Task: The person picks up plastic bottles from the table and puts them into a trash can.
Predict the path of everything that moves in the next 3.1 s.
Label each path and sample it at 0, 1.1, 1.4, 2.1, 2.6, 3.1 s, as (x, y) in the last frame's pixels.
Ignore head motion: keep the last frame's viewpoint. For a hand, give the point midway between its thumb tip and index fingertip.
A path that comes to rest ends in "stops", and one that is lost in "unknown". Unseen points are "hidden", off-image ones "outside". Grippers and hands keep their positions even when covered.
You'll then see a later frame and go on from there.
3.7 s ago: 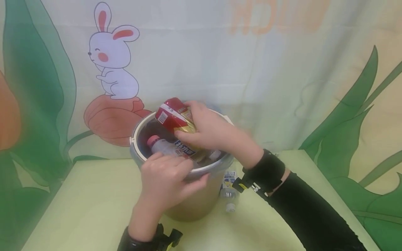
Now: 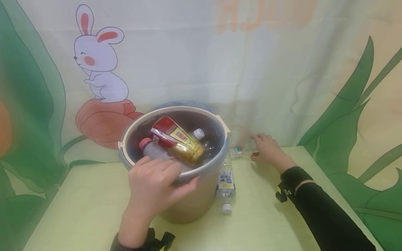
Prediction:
clear bottle with red and green label: (252, 153) (254, 154) (257, 156) (269, 156) (272, 130) (247, 114)
right hand: (242, 144) (242, 149) (245, 152) (256, 149) (260, 127) (239, 112)

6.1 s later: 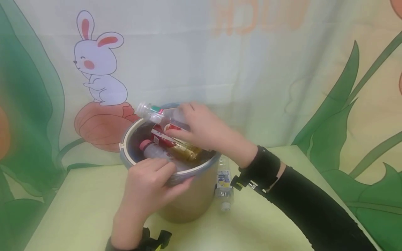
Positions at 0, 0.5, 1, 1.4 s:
clear bottle with red and green label: (174, 121) (182, 116) (178, 125) (179, 130)
right hand: (172, 125) (181, 118) (177, 120) (184, 109)

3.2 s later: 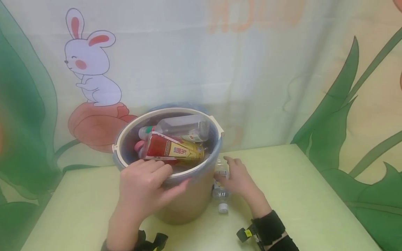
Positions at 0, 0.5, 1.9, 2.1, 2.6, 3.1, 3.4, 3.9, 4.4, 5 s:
clear bottle with blue and white label: (221, 181) (222, 181) (247, 174) (246, 173) (248, 172) (265, 158) (277, 123) (249, 88) (199, 96) (169, 118)
right hand: (214, 161) (214, 164) (237, 163) (236, 164) (239, 163) (251, 147) (260, 115) (233, 82) (187, 93) (162, 114)

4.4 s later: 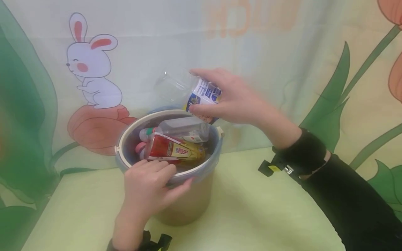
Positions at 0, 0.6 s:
clear bottle with blue and white label: (201, 98) (171, 119)
right hand: (189, 95) (164, 115)

